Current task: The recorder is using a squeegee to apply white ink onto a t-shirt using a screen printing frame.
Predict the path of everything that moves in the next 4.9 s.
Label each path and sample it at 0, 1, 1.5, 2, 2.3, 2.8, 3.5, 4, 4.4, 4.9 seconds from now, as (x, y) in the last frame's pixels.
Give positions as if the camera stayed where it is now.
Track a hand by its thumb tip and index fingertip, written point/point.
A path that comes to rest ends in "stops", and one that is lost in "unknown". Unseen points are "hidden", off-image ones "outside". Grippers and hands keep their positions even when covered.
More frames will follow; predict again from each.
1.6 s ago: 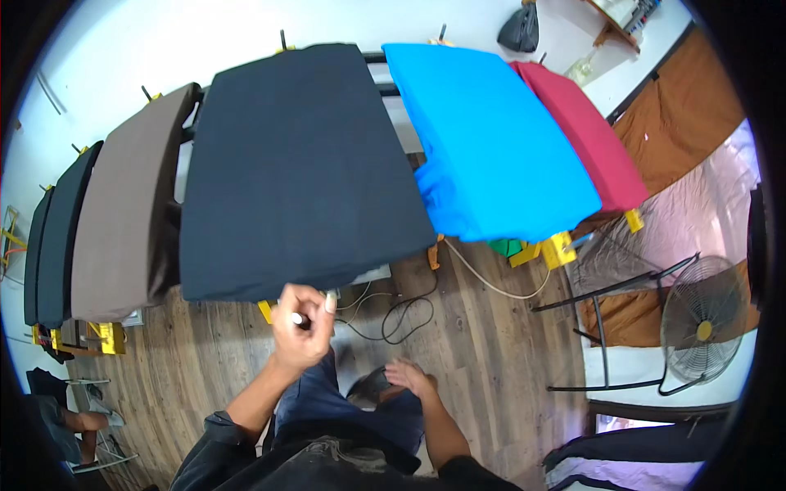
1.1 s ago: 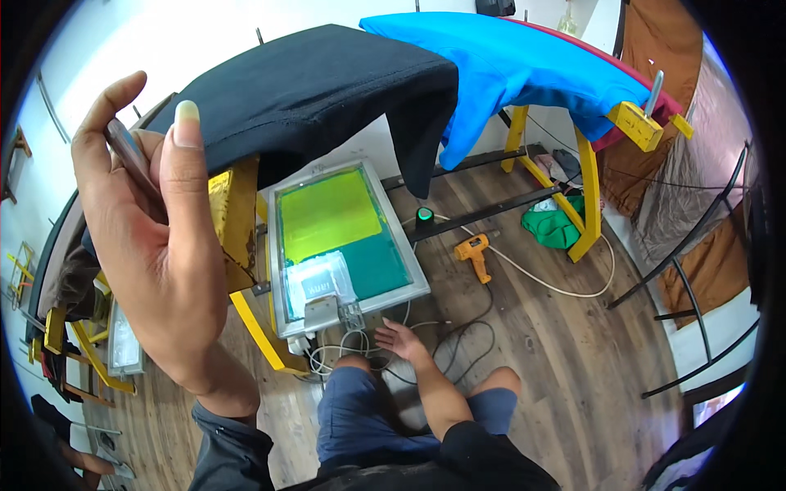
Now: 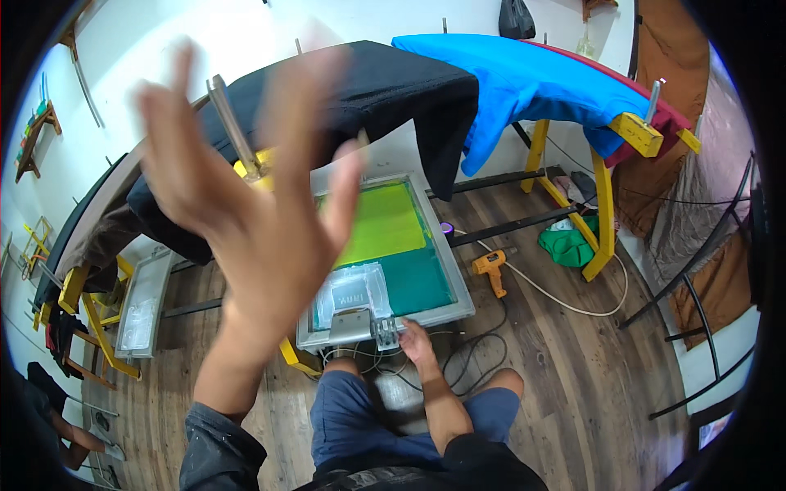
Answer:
aluminum screen printing frame with green mesh: (378, 258) (489, 275) hidden hidden hidden hidden hidden hidden hidden (647, 11)
small metal-handled squeegee: (351, 325) (423, 386) outside hidden hidden hidden hidden hidden (693, 74) (683, 73)
left hand: (338, 147)/(310, 65) (414, 408)/(433, 386) outside unknown
right hand: (405, 321)/(401, 317) (493, 409)/(487, 394) outside/(648, 477) unknown

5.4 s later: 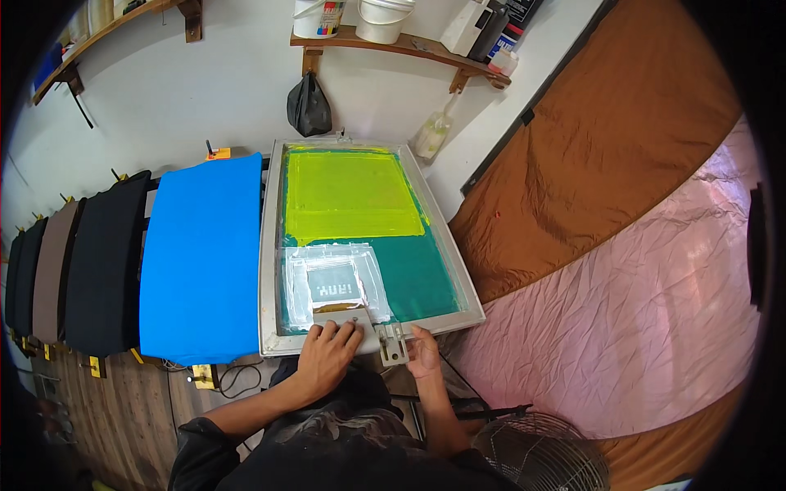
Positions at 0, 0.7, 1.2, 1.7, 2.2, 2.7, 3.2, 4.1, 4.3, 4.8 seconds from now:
small metal-handled squeegee: (344, 329) (354, 330) (352, 333) (351, 333) (355, 333) (354, 320) (356, 305) (363, 298) (343, 269) (331, 295)
left hand: (343, 351)/(359, 328) (353, 349)/(367, 327) (351, 349)/(364, 329) (350, 349)/(362, 331) (346, 361)/(355, 329) (340, 331)/(344, 313) (340, 314)/(339, 305) (347, 310)/(346, 302) (326, 282)/(329, 277) (315, 304)/(317, 298)
right hand: (415, 326)/(403, 320) (414, 324)/(402, 316) (408, 324)/(400, 318) (408, 326)/(403, 332) (385, 351)/(392, 328) (369, 323)/(358, 309) (369, 308)/(362, 301) (378, 305)/(368, 298) (359, 280)/(353, 274) (346, 297)/(336, 291)

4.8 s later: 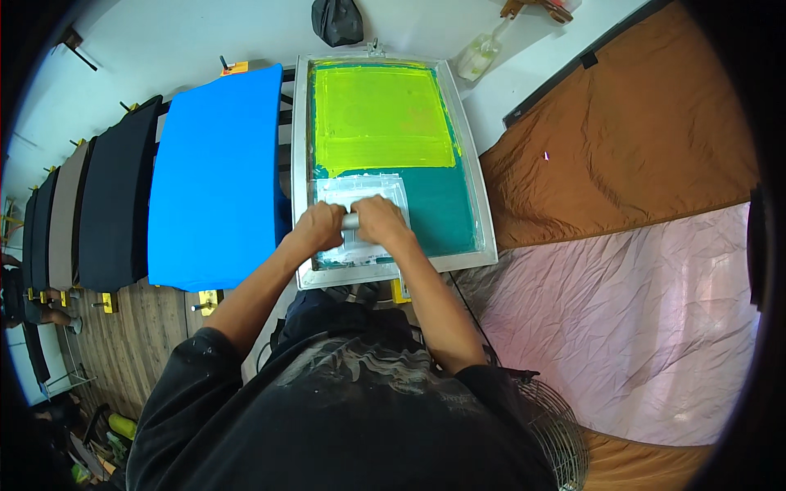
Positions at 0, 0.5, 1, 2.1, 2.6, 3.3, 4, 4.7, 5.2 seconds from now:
small metal-handled squeegee: (350, 222) (362, 195) (369, 257) (365, 192) (371, 244) (368, 254) (366, 218) stops
left hand: (332, 231)/(335, 223) (343, 205)/(346, 199) (351, 266)/(359, 251) (348, 203)/(351, 194) (351, 252)/(355, 243) (347, 264)/(354, 250) (345, 223)/(353, 213) stops
right hand: (367, 226)/(357, 217) (378, 210)/(373, 204) (386, 259)/(373, 245) (384, 198)/(373, 190) (387, 247)/(376, 235) (385, 254)/(374, 239) (384, 215)/(371, 206) stops

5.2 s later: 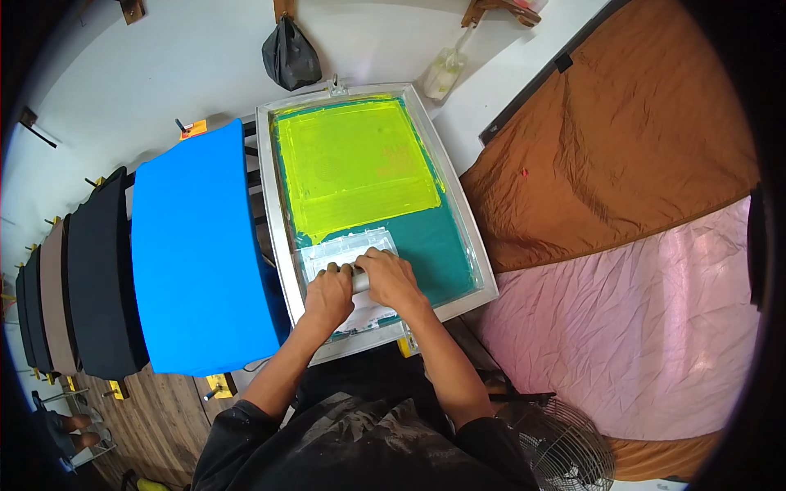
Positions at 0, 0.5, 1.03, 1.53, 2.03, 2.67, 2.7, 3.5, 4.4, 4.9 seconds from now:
small metal-handled squeegee: (360, 280) (361, 280) (362, 278) (368, 303) (359, 274) (366, 292) (362, 283) (367, 303) (364, 286) (361, 283)
left hand: (339, 289)/(346, 274) (340, 288)/(346, 274) (345, 287)/(346, 278) (350, 319)/(350, 306) (340, 287)/(344, 276) (346, 306)/(349, 295) (344, 296)/(346, 287) (349, 315)/(352, 304) (343, 297)/(348, 282) (341, 294)/(345, 283)
right hand: (377, 278)/(361, 266) (377, 276)/(361, 266) (377, 278)/(364, 269) (389, 305)/(374, 297) (376, 274)/(363, 266) (384, 294)/(369, 285) (381, 285)/(367, 278) (384, 303)/(370, 292) (379, 285)/(365, 274) (377, 280)/(367, 276)

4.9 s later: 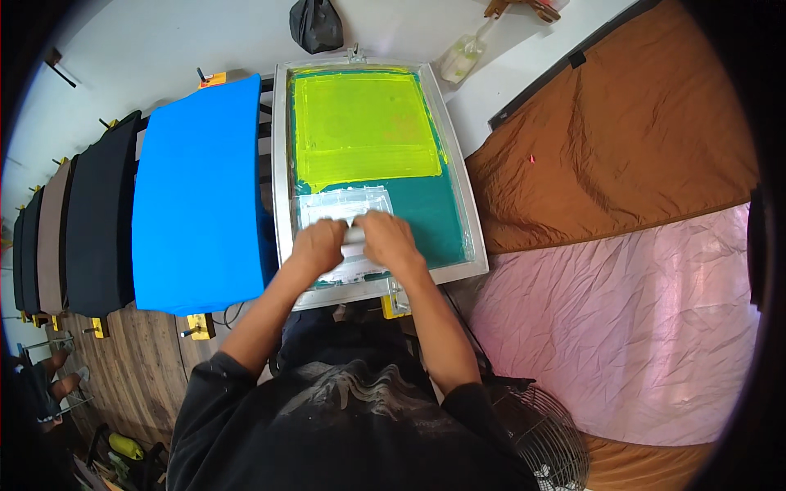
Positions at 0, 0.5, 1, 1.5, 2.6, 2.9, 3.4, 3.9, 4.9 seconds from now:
small metal-handled squeegee: (354, 236) (353, 212) (359, 245) (355, 225) (360, 268) (360, 270) (363, 272) (350, 211) (359, 251)
left hand: (333, 245)/(338, 235) (331, 221)/(338, 211) (340, 252)/(342, 241) (334, 238)/(335, 228) (336, 278)/(346, 261) (340, 277)/(345, 266) (342, 282)/(347, 269) (327, 223)/(333, 214) (340, 255)/(344, 248)
right hand: (370, 234)/(361, 230) (370, 218)/(359, 209) (373, 243)/(365, 237) (373, 236)/(360, 227) (376, 272)/(366, 257) (377, 275)/(363, 256) (379, 275)/(364, 259) (366, 218)/(356, 210) (372, 252)/(361, 240)

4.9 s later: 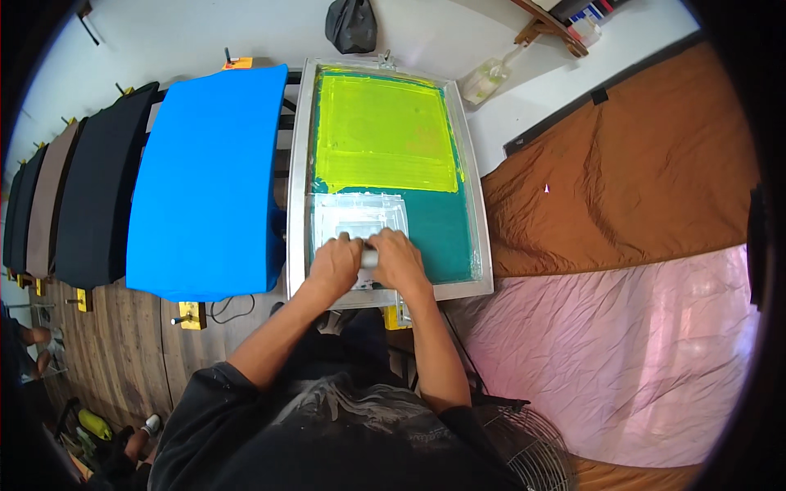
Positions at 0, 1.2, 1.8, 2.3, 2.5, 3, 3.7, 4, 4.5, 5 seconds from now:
small metal-handled squeegee: (368, 258) (381, 255) (375, 231) (380, 278) (379, 262) (371, 289) (375, 231) (376, 225) (376, 238) (376, 234)
left hand: (349, 261)/(354, 253) (360, 270)/(361, 252) (353, 238)/(358, 228) (359, 280)/(360, 274) (354, 274)/(358, 263) (350, 294)/(357, 278) (353, 238)/(357, 230) (353, 234)/(354, 226) (349, 242)/(359, 232) (355, 238)/(357, 232)
right hand: (382, 261)/(372, 247) (393, 261)/(382, 248) (385, 235)/(376, 224) (391, 281)/(381, 268) (391, 271)/(382, 260) (387, 296)/(372, 276) (389, 236)/(376, 223) (388, 231)/(375, 220) (388, 239)/(377, 227) (388, 240)/(376, 225)

